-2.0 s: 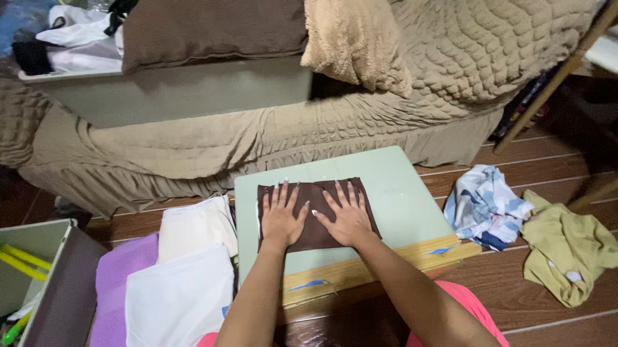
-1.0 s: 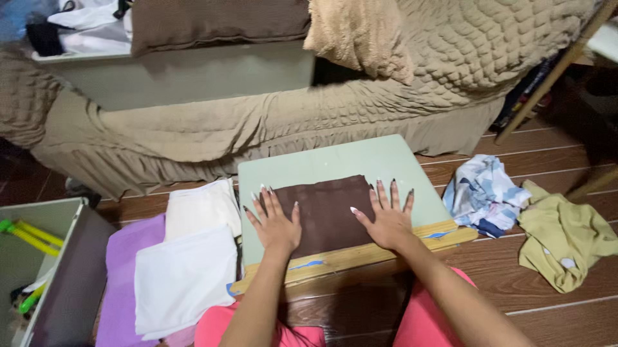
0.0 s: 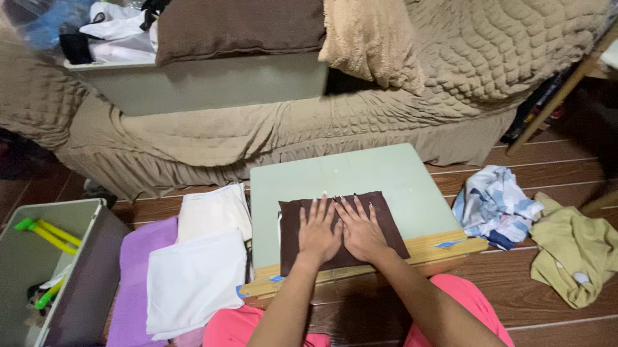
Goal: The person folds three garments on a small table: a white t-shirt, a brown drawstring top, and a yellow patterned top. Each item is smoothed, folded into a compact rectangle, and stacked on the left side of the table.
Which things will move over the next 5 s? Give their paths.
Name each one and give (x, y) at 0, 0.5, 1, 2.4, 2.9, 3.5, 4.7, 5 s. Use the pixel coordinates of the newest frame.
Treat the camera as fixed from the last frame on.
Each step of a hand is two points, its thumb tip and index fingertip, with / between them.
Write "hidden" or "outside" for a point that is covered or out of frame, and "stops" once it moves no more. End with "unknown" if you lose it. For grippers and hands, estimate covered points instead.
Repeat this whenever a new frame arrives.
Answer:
brown top: (338, 232) (341, 234) (345, 233) (330, 232) (304, 244) (301, 239) (184, 241) (183, 263)
left hand: (340, 222)/(332, 201) (334, 217)/(315, 193) (322, 219)/(300, 193) (369, 244)/(371, 230) (278, 269)/(281, 259) (307, 258)/(288, 236) (155, 262)/(168, 253) (201, 290)/(203, 268)
right hand: (344, 225)/(339, 204) (349, 221)/(362, 196) (361, 218)/(377, 194) (368, 188)/(380, 183) (284, 198)/(295, 189) (295, 234)/(286, 214) (338, 193)/(343, 176) (313, 207)/(317, 189)

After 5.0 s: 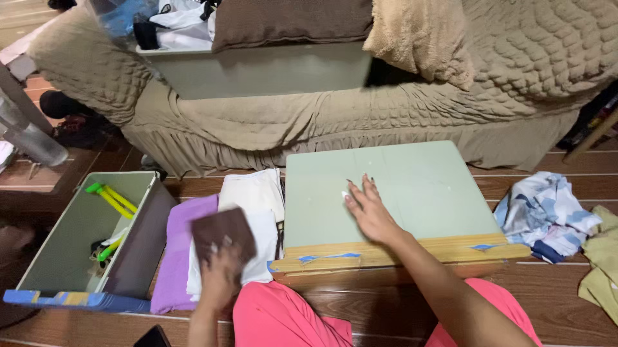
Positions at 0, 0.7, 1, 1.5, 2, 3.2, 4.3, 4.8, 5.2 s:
yellow patterned top: (603, 262) (603, 262) (603, 262) (603, 262) outside (463, 162) (363, 171) (350, 187) (331, 187)
left hand: (235, 264)/(238, 245) (384, 200)/(356, 165) (484, 234)/(461, 191) (541, 259)/(525, 224) (537, 265)/(529, 230) (426, 120)/(425, 104) (283, 116)/(278, 96) (338, 77)/(313, 48) (265, 59)/(242, 71)
right hand: (345, 198)/(350, 181) (448, 194)/(447, 184) (538, 236)/(551, 238) (541, 281)/(563, 291) (550, 296)/(567, 304) (477, 158)/(494, 126) (431, 172)/(406, 171) (358, 194)/(360, 158) (415, 246)/(412, 200)

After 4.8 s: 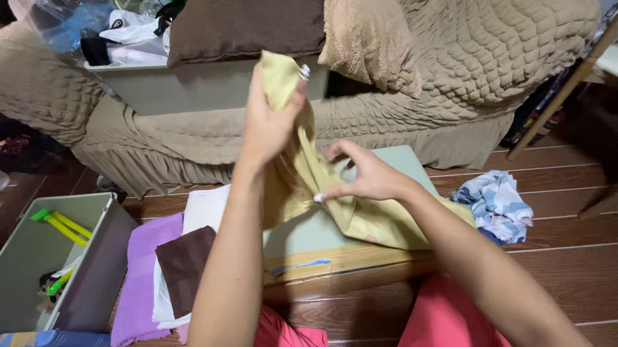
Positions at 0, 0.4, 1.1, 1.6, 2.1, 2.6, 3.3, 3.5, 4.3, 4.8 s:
yellow patterned top: (323, 188) (305, 189) (332, 196) (330, 204) (335, 210) (345, 195) (344, 196) (343, 200) (347, 213) (348, 214)
left hand: (305, 83)/(279, 56) (232, 66)/(209, 80) (252, 144)/(200, 139) (295, 262)/(289, 251) (281, 276)/(275, 264) (267, 266)/(268, 252) (253, 251)/(257, 242) (248, 266)/(256, 260) (271, 296)/(281, 248) (365, 294)/(350, 239)
right hand: (331, 196)/(332, 161) (389, 243)/(383, 199) (432, 154)/(454, 152) (412, 217)/(414, 206) (405, 247)/(411, 237) (419, 163)/(423, 154) (445, 253)/(441, 229) (446, 250)/(453, 245) (410, 222)/(415, 197) (471, 221)/(473, 230)

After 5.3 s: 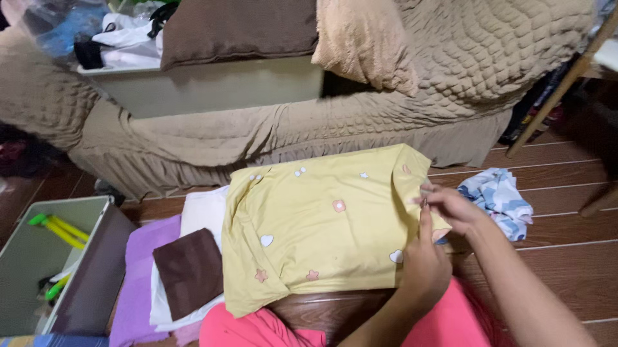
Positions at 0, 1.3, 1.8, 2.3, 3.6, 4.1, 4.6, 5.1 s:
yellow patterned top: (326, 222) (278, 235) (289, 232) (331, 223) (328, 222) (330, 224) (328, 226) (331, 212)
left hand: (436, 244)/(423, 205) (232, 300)/(198, 305) (295, 229)/(274, 208) (342, 222)/(321, 202) (317, 311)/(313, 259) (299, 297)/(313, 260) (290, 286)/(295, 273) (265, 200)/(271, 194)
right hand: (420, 193)/(412, 185) (247, 189)/(253, 169) (307, 212)/(306, 192) (355, 200)/(355, 185) (359, 293)/(355, 244) (390, 283)/(354, 250) (401, 259)/(380, 251) (385, 184)/(377, 172)

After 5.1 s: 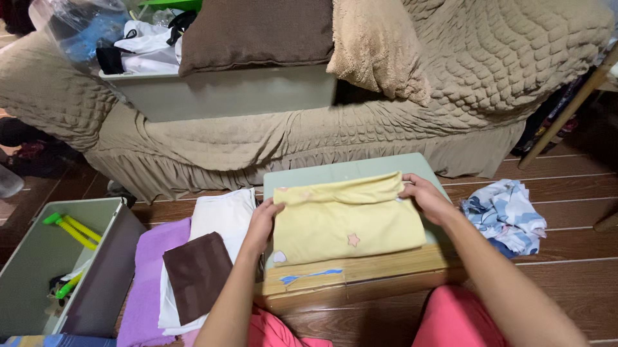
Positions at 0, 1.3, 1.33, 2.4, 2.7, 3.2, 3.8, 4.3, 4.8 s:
left hand: (282, 206)/(288, 199) (336, 211)/(331, 194) (336, 210)/(330, 193) (334, 210)/(329, 193) (327, 209)/(318, 191) (310, 202)/(291, 187) (312, 192)/(303, 186) (309, 190)/(302, 190) (320, 191)/(317, 177)
right hand: (402, 193)/(393, 182) (344, 211)/(348, 192) (344, 210)/(350, 191) (341, 209)/(341, 191) (349, 204)/(357, 183) (384, 194)/(392, 180) (366, 193)/(368, 184) (375, 185)/(377, 183) (362, 188)/(366, 181)

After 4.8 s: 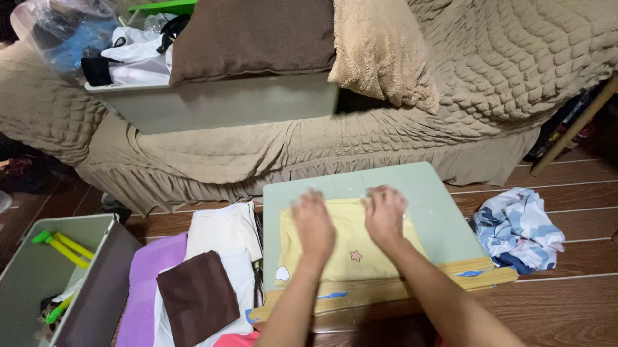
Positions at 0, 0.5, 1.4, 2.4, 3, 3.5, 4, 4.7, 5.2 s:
left hand: (322, 206)/(318, 191) (347, 229)/(341, 209) (338, 214)/(331, 189) (339, 205)/(332, 185) (335, 248)/(334, 223) (330, 235)/(323, 210) (320, 222)/(306, 202) (339, 234)/(319, 211) (348, 250)/(328, 219)
right hand: (366, 202)/(371, 194) (353, 226)/(355, 204) (379, 246)/(410, 230) (358, 259)/(378, 227) (335, 257)/(341, 230) (336, 273)/(353, 243) (343, 282)/(369, 252) (364, 246)/(365, 230) (349, 243)/(352, 220)

